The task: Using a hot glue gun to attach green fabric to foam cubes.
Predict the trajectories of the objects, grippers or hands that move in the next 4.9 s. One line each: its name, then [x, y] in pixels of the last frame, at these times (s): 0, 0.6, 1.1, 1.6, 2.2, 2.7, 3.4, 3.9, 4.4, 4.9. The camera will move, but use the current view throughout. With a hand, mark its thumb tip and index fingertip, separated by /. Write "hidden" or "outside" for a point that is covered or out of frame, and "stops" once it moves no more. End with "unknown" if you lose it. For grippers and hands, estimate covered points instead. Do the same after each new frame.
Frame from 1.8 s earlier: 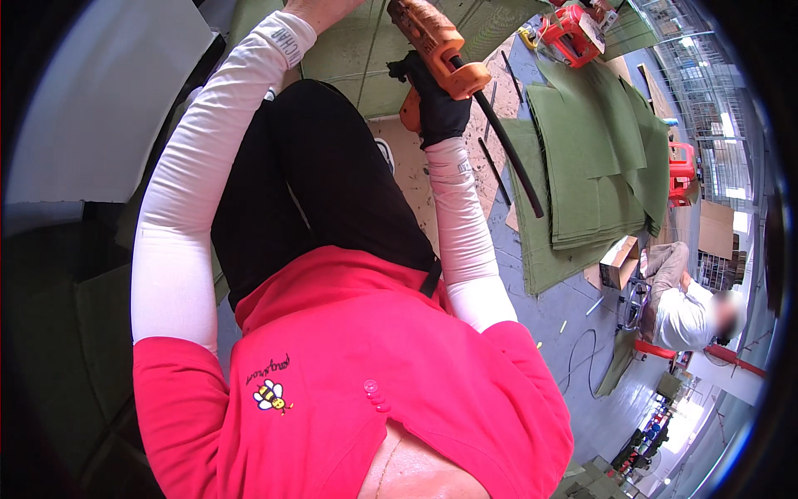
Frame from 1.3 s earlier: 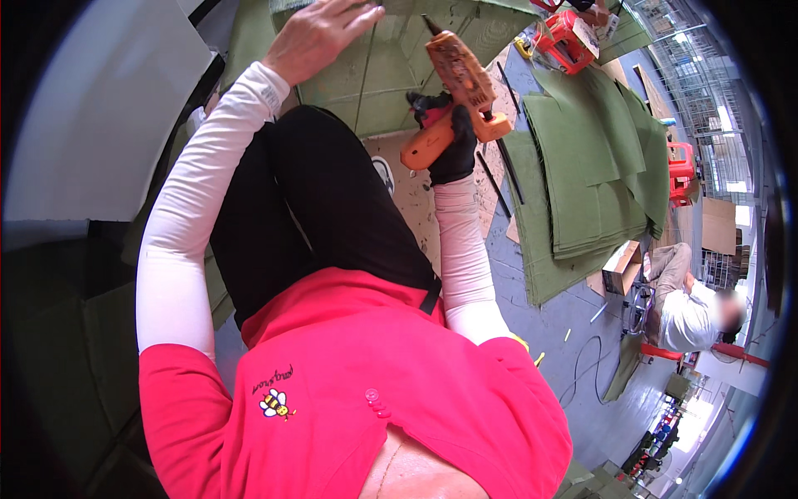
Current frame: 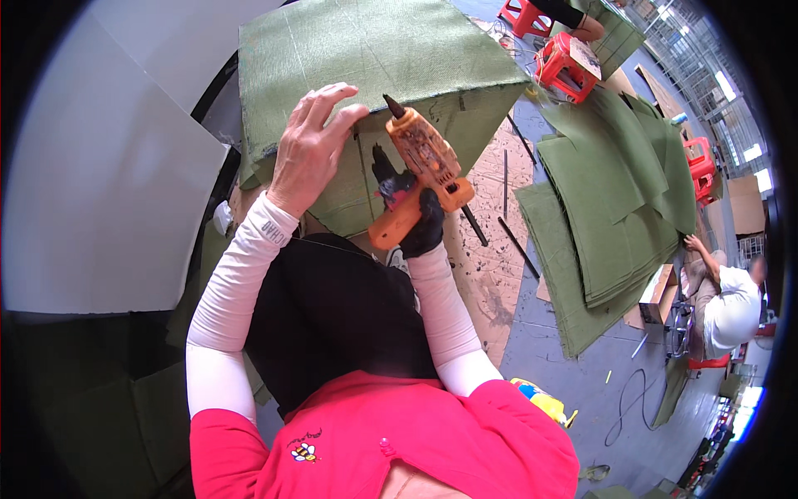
orange hot glue gun: [424, 160] [479, 203] [489, 210] [484, 206] [482, 205] [494, 212] [497, 216] [492, 213] [499, 223] [503, 220]
green fabric-covered cube: [368, 100] [392, 121] [394, 122] [395, 122] [395, 121] [418, 119] [417, 107] [420, 112] [406, 92] [402, 86]
left hand: [345, 130]/[362, 105] [347, 123]/[359, 118] [342, 117]/[350, 112] [340, 117]/[346, 113] [342, 118]/[351, 116] [409, 142]/[445, 94] [434, 158]/[467, 106] [444, 97]/[482, 91] [445, 103]/[451, 104] [440, 105]/[451, 103]
right hand: [431, 191]/[407, 170] [487, 242]/[460, 199] [482, 253]/[477, 213] [476, 243]/[469, 208] [470, 237]/[466, 216] [487, 243]/[485, 216] [491, 243]/[485, 225] [479, 242]/[476, 228] [491, 248]/[486, 220] [486, 238]/[484, 220]

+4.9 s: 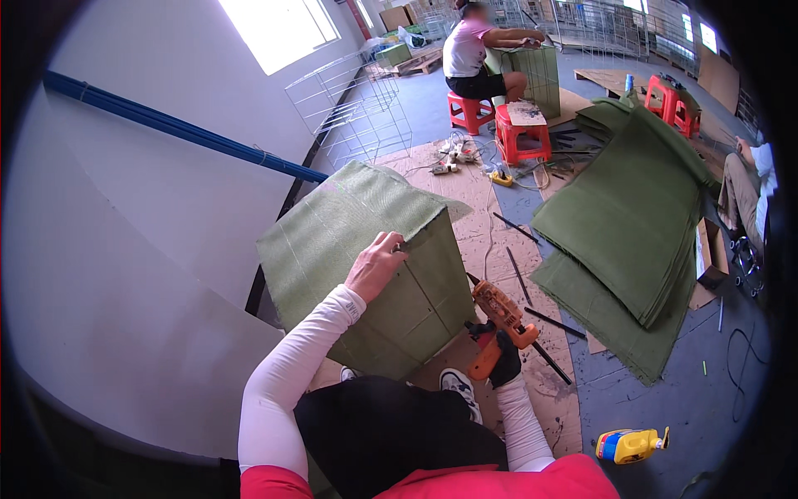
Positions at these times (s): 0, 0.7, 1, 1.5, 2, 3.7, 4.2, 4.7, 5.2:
orange hot glue gun: [500, 314] [501, 313] [504, 310] [486, 263] [478, 236] [499, 292] [495, 296] [473, 307] [401, 343]
green fabric-covered cube: [368, 262] [365, 264] [362, 264] [351, 260] [355, 249] [381, 260] [380, 262] [377, 269] [371, 273]
left hand: [398, 262]/[405, 257] [398, 262]/[405, 257] [399, 261]/[405, 257] [401, 260]/[411, 254] [406, 231]/[412, 232] [376, 263]/[364, 226] [360, 270]/[348, 244] [334, 277]/[328, 259] [316, 326]/[325, 311]
right hand: [491, 336]/[487, 322] [503, 338]/[490, 323] [503, 326]/[490, 313] [487, 259]/[462, 250] [477, 227]/[458, 221] [498, 304]/[484, 295] [492, 310]/[480, 304] [475, 331]/[469, 325] [408, 371]/[404, 356]

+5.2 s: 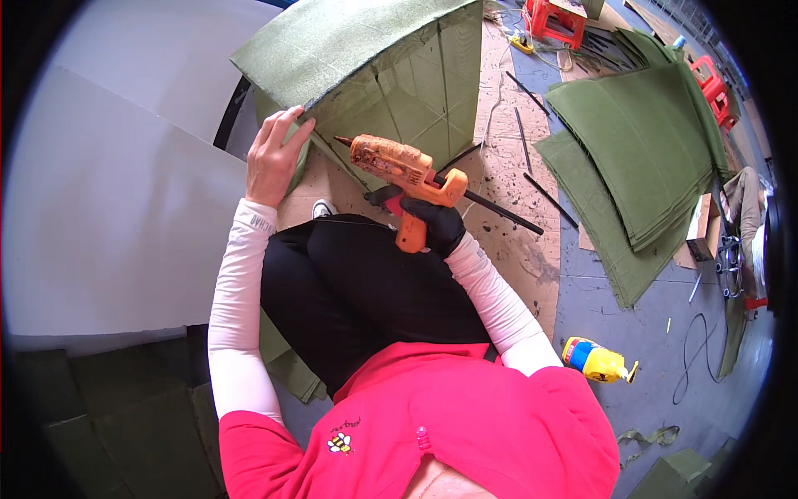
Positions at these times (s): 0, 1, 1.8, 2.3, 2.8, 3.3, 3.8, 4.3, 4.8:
orange hot glue gun: [401, 168] [371, 155] [368, 151] [368, 150] [371, 152] [373, 157] [383, 158] [426, 174] [440, 172]
green fabric-covered cube: [380, 75] [388, 115] [388, 115] [389, 115] [388, 115] [388, 112] [387, 114] [381, 114] [377, 114]
left hand: [297, 139]/[311, 117] [300, 116]/[298, 107] [300, 113]/[298, 106] [300, 114]/[299, 108] [300, 114]/[299, 108] [301, 115]/[300, 108] [305, 121]/[304, 119] [314, 110]/[304, 96] [345, 65]/[321, 35]
right hand: [407, 205]/[402, 186] [366, 201]/[365, 174] [372, 190]/[361, 178] [368, 194]/[367, 179] [366, 199]/[382, 186] [369, 200]/[384, 187] [387, 206]/[374, 186] [421, 216]/[418, 198] [430, 212]/[428, 199]

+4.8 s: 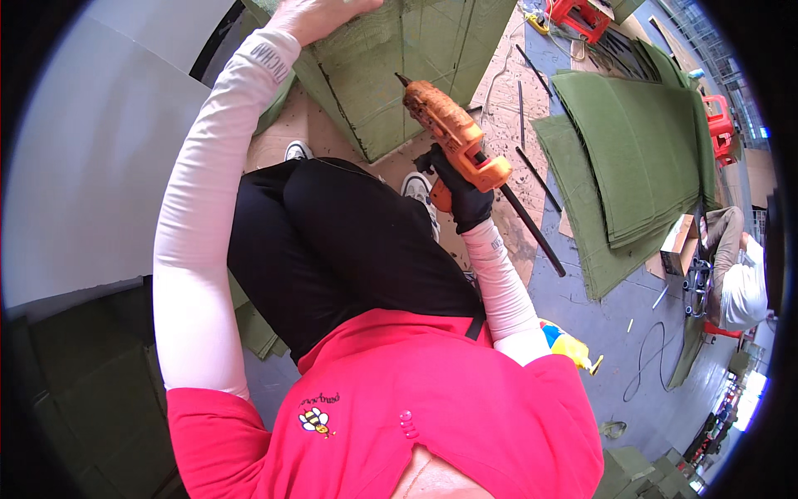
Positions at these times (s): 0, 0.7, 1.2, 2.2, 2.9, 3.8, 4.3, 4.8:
orange hot glue gun: [449, 127] [468, 132] [445, 102] [391, 66] [390, 60] [400, 53] stops
green fabric-covered cube: [387, 52] [391, 61] [371, 40] [350, 15] stops
left hand: outside [332, 38]/[321, 3] [320, 46]/[276, 20] [295, 91]/[295, 81] [301, 96]/[303, 88] [314, 97]/[319, 89] [321, 96]/[325, 89] [323, 96]/[326, 88]
right hand: [431, 169]/[430, 154] [450, 172]/[452, 154] [433, 149]/[429, 129] [397, 95]/[392, 75] [403, 90]/[392, 69] [413, 79]/[405, 66] [416, 81]/[403, 69] [419, 83]/[404, 70]

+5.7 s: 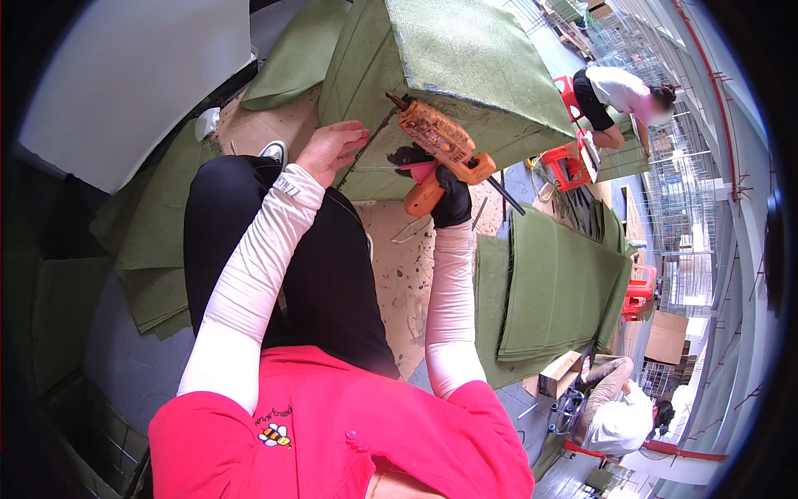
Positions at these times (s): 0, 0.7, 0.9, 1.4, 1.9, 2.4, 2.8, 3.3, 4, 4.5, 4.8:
orange hot glue gun: [441, 140] [442, 147] [444, 142] [481, 193] [456, 146] [443, 137] [439, 135] [434, 138] [431, 141] stops
left hand: [359, 132]/[361, 124] [358, 130]/[361, 123] [357, 131]/[359, 124] [405, 117]/[396, 124] [401, 109]/[393, 114] [347, 126]/[353, 111] [332, 134]/[332, 121] [316, 118]/[315, 104] [384, 89]/[399, 39] [408, 108]/[431, 60] [413, 112]/[438, 63]
right hand: [443, 166]/[435, 144] [447, 174]/[432, 153] [452, 172]/[436, 152] [488, 213]/[451, 194] [465, 178]/[443, 151] [445, 165]/[436, 144] [441, 166]/[432, 146] [437, 163]/[429, 143] [433, 167]/[427, 148] [436, 167]/[426, 155] [440, 167]/[423, 158]

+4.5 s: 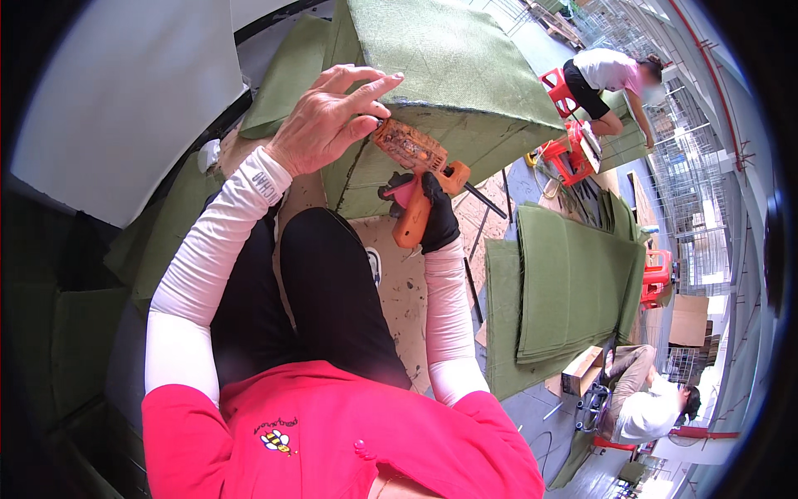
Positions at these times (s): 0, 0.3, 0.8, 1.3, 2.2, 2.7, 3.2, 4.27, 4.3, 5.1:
orange hot glue gun: [416, 153] [414, 155] [413, 169] [488, 173] [475, 151] [495, 155] [475, 164] [408, 152] stops
left hand: [378, 124]/[397, 73] [384, 127]/[405, 75] [381, 129]/[407, 81] [344, 175]/[383, 139] [333, 200]/[330, 170] [329, 192]/[321, 168] [331, 193]/[321, 168] [315, 195]/[294, 185] [315, 195]/[293, 185] [319, 195]/[288, 188]
right hand: [426, 177]/[416, 166] [429, 176]/[413, 169] [429, 191]/[414, 186] [495, 195]/[468, 184] [481, 174]/[470, 158] [506, 183]/[481, 168] [484, 185]/[468, 170] [421, 170]/[413, 152] [421, 171]/[413, 154] [424, 169]/[407, 153]

